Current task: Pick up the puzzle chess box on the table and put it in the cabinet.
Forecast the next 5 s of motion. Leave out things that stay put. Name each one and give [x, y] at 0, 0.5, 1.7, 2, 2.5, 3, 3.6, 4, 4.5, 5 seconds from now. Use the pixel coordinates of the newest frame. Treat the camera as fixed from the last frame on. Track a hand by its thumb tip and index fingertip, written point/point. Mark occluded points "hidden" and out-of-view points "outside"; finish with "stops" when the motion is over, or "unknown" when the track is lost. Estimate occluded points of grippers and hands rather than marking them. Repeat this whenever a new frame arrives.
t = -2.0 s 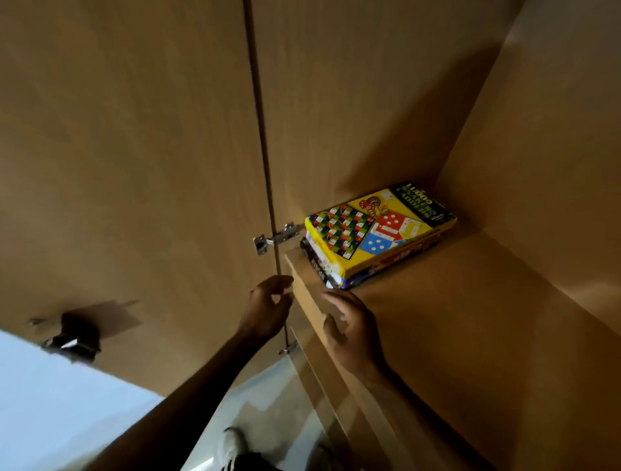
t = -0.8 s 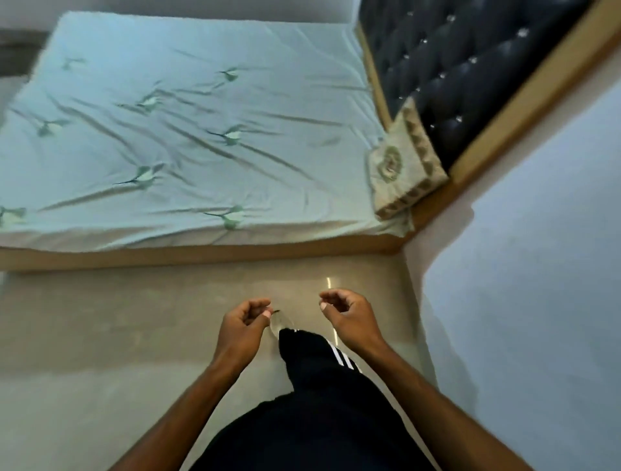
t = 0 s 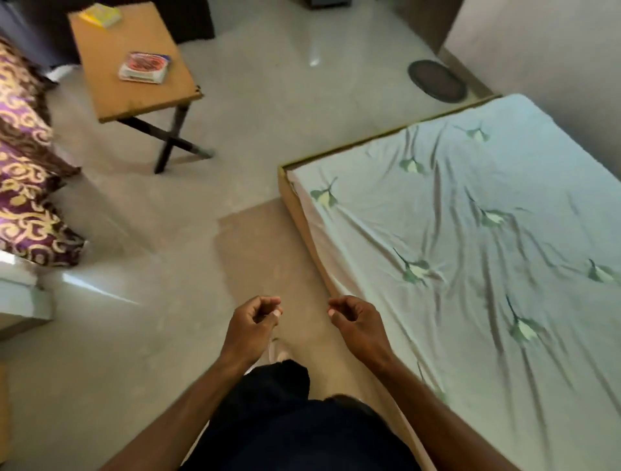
Brainvita puzzle box: [145, 67] [145, 67] [145, 67] [139, 67] [137, 71] [145, 67] [139, 56] [155, 102] [176, 238] outside
left hand: [278, 312]/[282, 303] [210, 139]/[211, 130] [114, 22]/[117, 30] [138, 53]/[141, 59] [129, 61]/[129, 73] [145, 53]/[143, 63] [152, 40]/[142, 44] [174, 70]/[171, 87] [202, 203]/[202, 220] [265, 458]/outside
right hand: [331, 309]/[328, 301] [242, 129]/[240, 126] [129, 17]/[130, 21] [135, 40]/[126, 43] [137, 41]/[131, 43] [142, 44]/[136, 47] [141, 31]/[123, 35] [144, 81]/[121, 91] [142, 223]/[119, 251] outside

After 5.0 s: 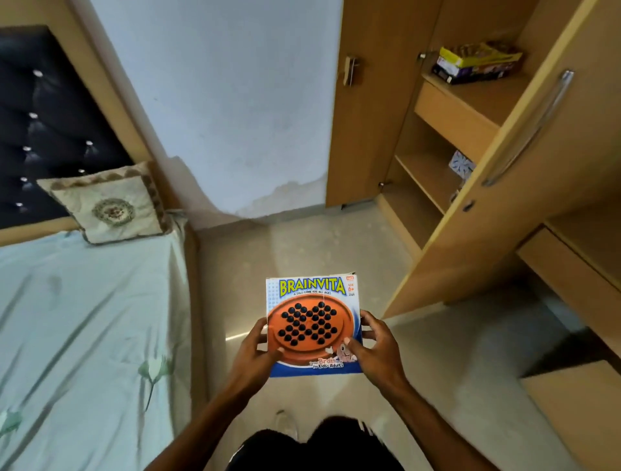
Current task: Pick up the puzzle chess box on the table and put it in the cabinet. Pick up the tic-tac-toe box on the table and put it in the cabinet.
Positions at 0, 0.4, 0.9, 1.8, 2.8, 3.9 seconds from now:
Brainvita puzzle box: [313, 324] [327, 194] [359, 118] [481, 39] [492, 28] hidden
left hand: [283, 348]/[281, 320] [306, 215]/[303, 198] [340, 134]/[342, 121] [463, 56]/[467, 43] [454, 60]/[455, 56] [283, 166]/[277, 164]
right hand: [341, 340]/[359, 313] [346, 213]/[358, 203] [371, 137]/[382, 132] [486, 54]/[493, 49] [472, 67]/[473, 64] [282, 145]/[275, 146]

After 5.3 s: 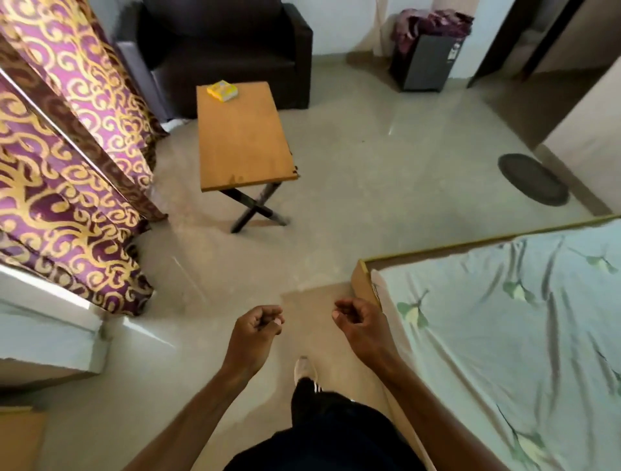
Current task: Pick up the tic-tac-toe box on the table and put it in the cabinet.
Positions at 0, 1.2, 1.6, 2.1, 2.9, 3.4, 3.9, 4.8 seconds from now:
yellow tic-tac-toe box: [222, 90] [222, 90] [222, 90] [222, 90] [236, 86] [243, 84] [282, 119] [299, 342]
left hand: [278, 325]/[284, 313] [242, 75]/[243, 73] [243, 41]/[242, 42] [228, 59]/[225, 64] [233, 67]/[226, 74] [252, 68]/[240, 74] [298, 97]/[290, 103] [329, 306]/[333, 334]
right hand: [334, 311]/[333, 301] [254, 66]/[254, 67] [259, 42]/[258, 44] [235, 56]/[233, 59] [238, 74]/[231, 76] [250, 63]/[240, 66] [285, 90]/[275, 93] [279, 302]/[276, 323]

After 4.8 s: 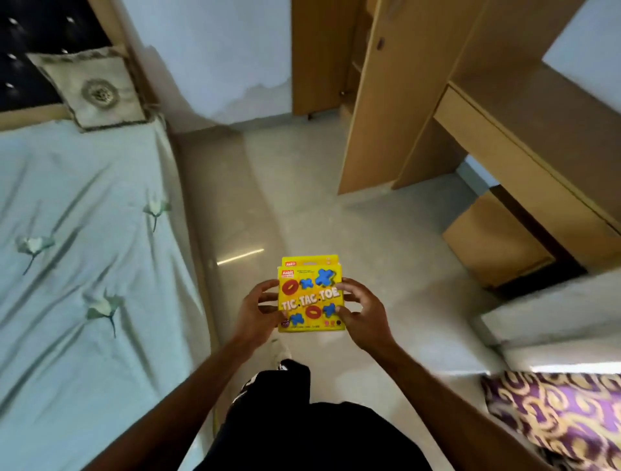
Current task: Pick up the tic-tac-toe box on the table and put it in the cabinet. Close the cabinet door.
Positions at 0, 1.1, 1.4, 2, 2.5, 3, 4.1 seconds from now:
yellow tic-tac-toe box: [310, 294] [253, 39] [282, 7] outside outside stops
left hand: [287, 317]/[282, 285] [242, 47]/[239, 34] [266, 12]/outside outside outside outside outside
right hand: [339, 312]/[336, 288] [264, 44]/[264, 32] [287, 16]/[290, 4] outside outside outside outside

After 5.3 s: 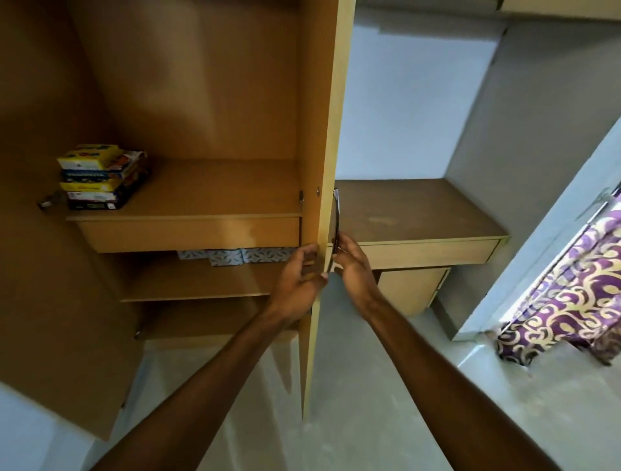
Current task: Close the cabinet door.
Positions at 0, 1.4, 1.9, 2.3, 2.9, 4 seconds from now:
right wooden cabinet door: [323, 194] [274, 133] [234, 231] stops
left wooden cabinet door: [49, 262] [49, 262] [49, 262] [49, 262] outside [42, 115]
left hand: [326, 275]/[322, 247] [162, 170]/[166, 152] [139, 223]/[138, 212] outside outside [119, 160]/[123, 173]
right hand: [336, 256]/[330, 234] [174, 178]/[171, 158] [164, 217]/[161, 200] [23, 274]/[10, 260] outside [127, 170]/[175, 145]

